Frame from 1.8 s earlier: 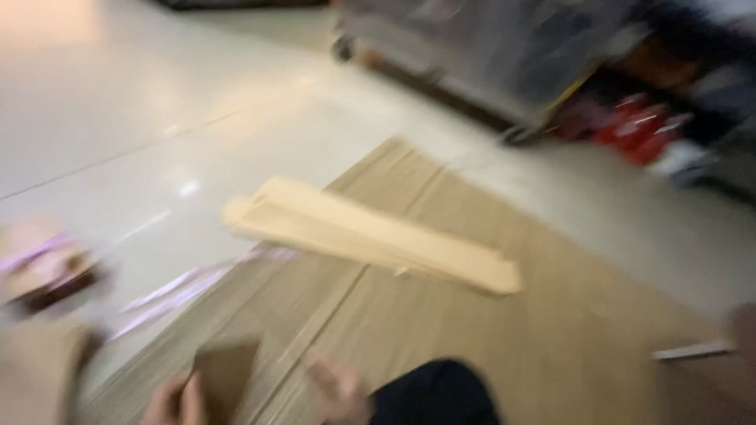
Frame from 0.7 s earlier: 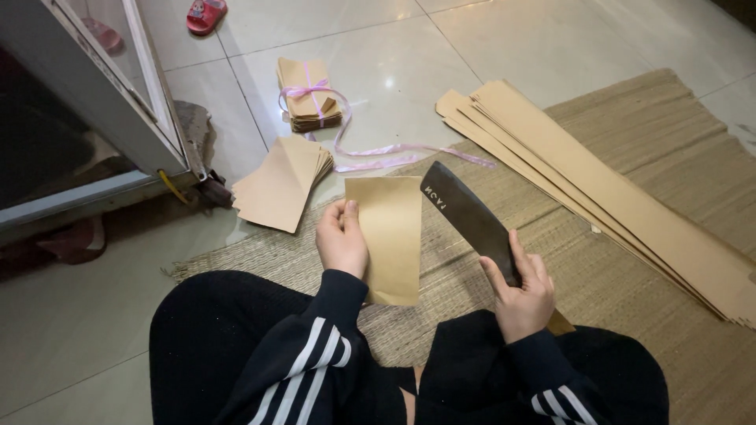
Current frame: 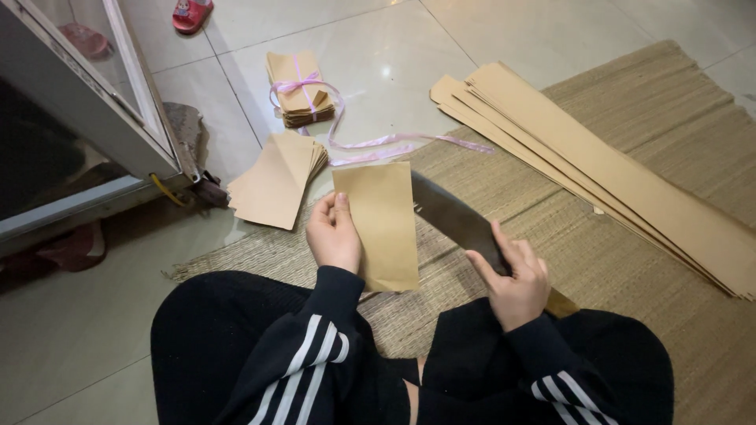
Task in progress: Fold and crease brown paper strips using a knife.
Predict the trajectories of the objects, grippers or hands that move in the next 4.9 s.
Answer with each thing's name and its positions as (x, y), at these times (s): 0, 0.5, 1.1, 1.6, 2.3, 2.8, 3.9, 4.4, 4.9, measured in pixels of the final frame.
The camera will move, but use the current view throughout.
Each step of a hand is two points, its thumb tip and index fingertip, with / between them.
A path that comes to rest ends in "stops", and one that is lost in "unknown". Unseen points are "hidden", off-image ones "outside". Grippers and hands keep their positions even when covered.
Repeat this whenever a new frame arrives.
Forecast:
cleaver knife with wooden handle: (478, 236) (475, 240) (480, 229) (482, 229) (482, 228) (476, 232) (473, 241) (469, 245) (464, 251)
short folded brown paper piece: (380, 227) (406, 245) (376, 232) (375, 232) (373, 228) (374, 229) (416, 247) (414, 250) (409, 253)
left hand: (339, 196)/(341, 196) (381, 205)/(384, 204) (333, 200)/(337, 200) (330, 199)/(335, 199) (327, 198)/(332, 197) (327, 199)/(333, 198) (386, 213)/(387, 219) (386, 217)/(384, 228) (382, 223)/(381, 233)
right hand: (468, 255)/(494, 222) (462, 259)/(484, 226) (474, 250)/(503, 220) (476, 249)/(504, 219) (474, 250)/(503, 219) (469, 252)/(495, 220) (464, 259)/(485, 226) (461, 262)/(479, 231) (455, 263)/(469, 236)

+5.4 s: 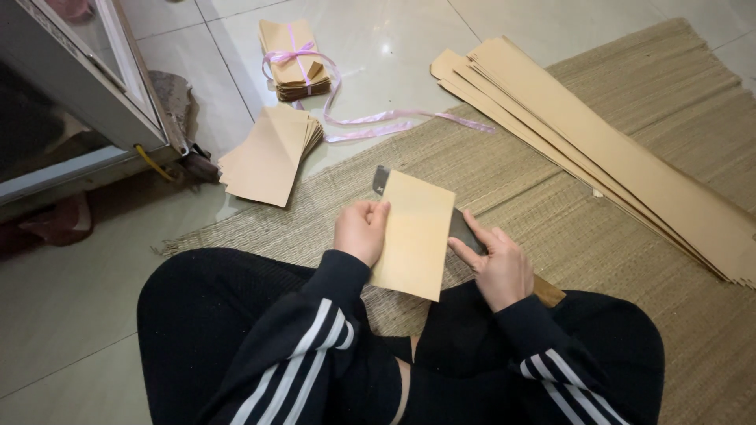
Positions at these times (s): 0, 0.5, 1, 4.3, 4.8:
cleaver knife with wooden handle: (464, 231) (464, 226) (481, 206) (530, 192) (530, 192)
short folded brown paper piece: (415, 235) (416, 234) (418, 239) (269, 153) (269, 153)
long brown paper strip: (614, 150) (614, 150) (614, 150) (563, 117) (454, 185)
left hand: (384, 203)/(384, 212) (385, 203)/(385, 213) (385, 209)/(384, 218) (395, 239)/(397, 235) (401, 198)/(394, 192)
right hand: (452, 244)/(466, 213) (452, 243)/(466, 214) (469, 220)/(489, 200) (590, 167)/(592, 164) (427, 284)/(434, 279)

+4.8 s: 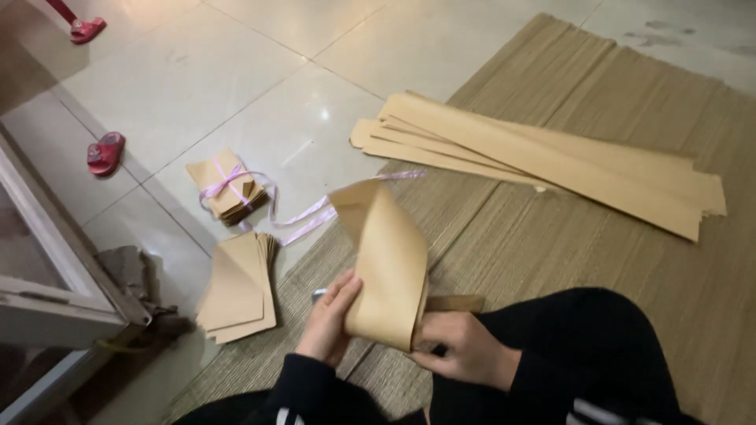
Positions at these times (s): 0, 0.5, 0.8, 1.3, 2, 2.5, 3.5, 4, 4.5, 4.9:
long brown paper strip: (387, 266) (429, 291) (416, 302) (407, 321) (398, 340) (395, 347) (396, 357) (395, 362) (435, 288) (452, 266)
left hand: (358, 282)/(356, 271) (364, 341)/(384, 318) (388, 306)/(375, 280) (394, 302)/(398, 309) (379, 320)/(398, 292) (398, 314)/(403, 303) (400, 324)/(409, 305) (403, 328)/(414, 313) (376, 326)/(367, 331) (352, 306)/(346, 322)
right hand: (410, 356)/(413, 348) (466, 245)/(462, 243) (429, 281)/(426, 267) (448, 256)/(446, 251) (425, 289)/(428, 282) (426, 279)/(417, 277) (423, 289)/(418, 278) (422, 293)/(417, 290) (497, 218)/(494, 218) (559, 197)/(559, 197)

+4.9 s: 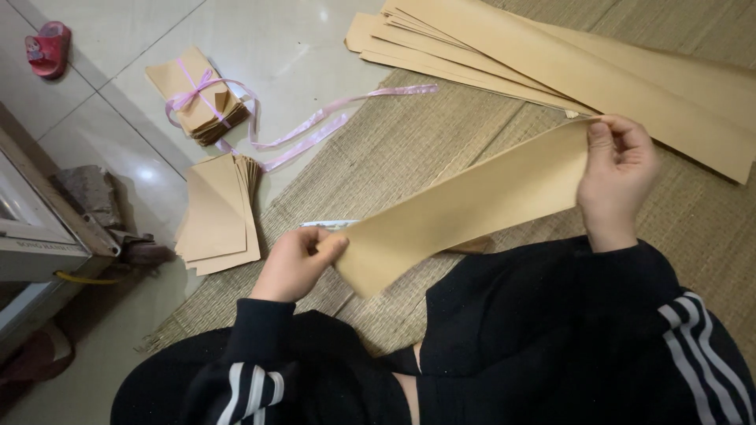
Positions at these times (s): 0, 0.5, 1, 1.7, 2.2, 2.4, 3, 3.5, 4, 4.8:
cleaver knife with wooden handle: (337, 224) (337, 224) (337, 224) (337, 224) (337, 224) (337, 224) (337, 224) (407, 241) (403, 148) (385, 165)
long brown paper strip: (461, 207) (430, 198) (425, 192) (436, 186) (436, 190) (436, 188) (394, 174) (321, 213) (326, 238) (318, 220)
left hand: (343, 240)/(337, 256) (287, 201)/(293, 226) (274, 197)/(282, 231) (280, 192)/(294, 195) (280, 196)/(291, 197) (280, 193)/(289, 191) (308, 190)/(326, 194) (267, 182)/(285, 170) (251, 184)/(270, 182) (255, 182)/(275, 183)
right hand: (597, 122)/(597, 122) (570, 130)/(570, 127) (571, 128)/(572, 125) (560, 129)/(561, 125) (563, 124)/(571, 119) (560, 123)/(571, 117) (521, 146)/(524, 143) (443, 253)/(445, 228) (448, 194)/(452, 165) (438, 199)/(442, 167)

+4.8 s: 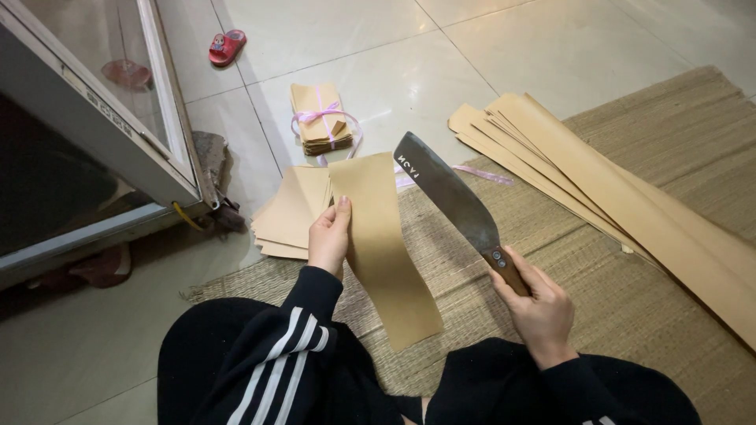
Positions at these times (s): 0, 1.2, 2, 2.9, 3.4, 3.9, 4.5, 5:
cleaver knife with wooden handle: (475, 224) (460, 251) (462, 243) (434, 212) stops
long brown paper strip: (380, 250) (387, 260) (400, 271) (417, 275) (489, 231) (428, 248) (427, 292) (430, 307)
half-length brown paper strip: hidden hidden hidden hidden (408, 267) (459, 240) stops
left hand: (346, 199)/(359, 207) (369, 207)/(374, 218) (384, 221)/(381, 249) (409, 237)/(410, 242) (385, 238)/(362, 226) (403, 204)/(414, 208) (437, 279)/(417, 288) (443, 302)/(426, 300)
right hand: (494, 274)/(507, 249) (481, 286)/(488, 259) (483, 288)/(493, 261) (459, 286)/(450, 277) (546, 250)/(530, 248) (463, 287)/(457, 297) (478, 276)/(499, 245) (464, 287)/(468, 275)

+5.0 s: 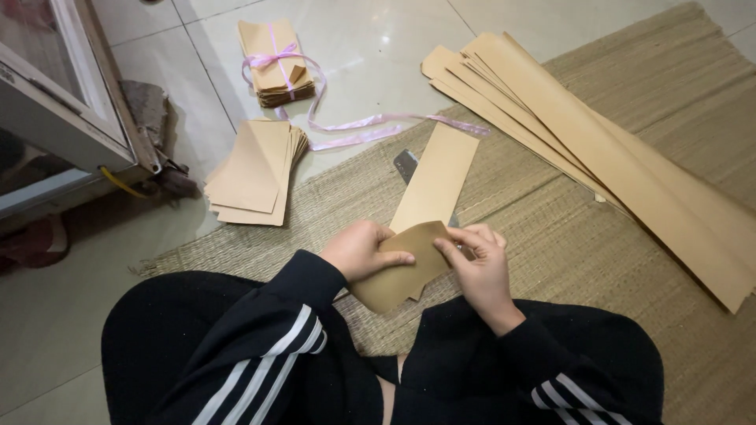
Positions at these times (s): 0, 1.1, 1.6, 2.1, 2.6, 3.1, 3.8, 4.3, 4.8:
long brown paper strip: (402, 267) (405, 262) (404, 263) (406, 260) (408, 261) (414, 223) (405, 221) (404, 221) (399, 200)
left hand: (415, 261)/(398, 260) (403, 255)/(395, 245) (403, 258)/(401, 241) (401, 259)/(403, 238) (404, 258)/(398, 242) (358, 191)/(362, 199) (349, 178)/(353, 179) (356, 171)/(339, 210) (376, 185)/(372, 199)
right hand: (436, 245)/(441, 232) (449, 233)/(446, 227) (445, 236)/(446, 223) (439, 239)/(445, 223) (446, 235)/(448, 225) (473, 216)/(475, 212) (456, 225)/(455, 224) (453, 224)/(453, 225) (447, 231)/(449, 231)

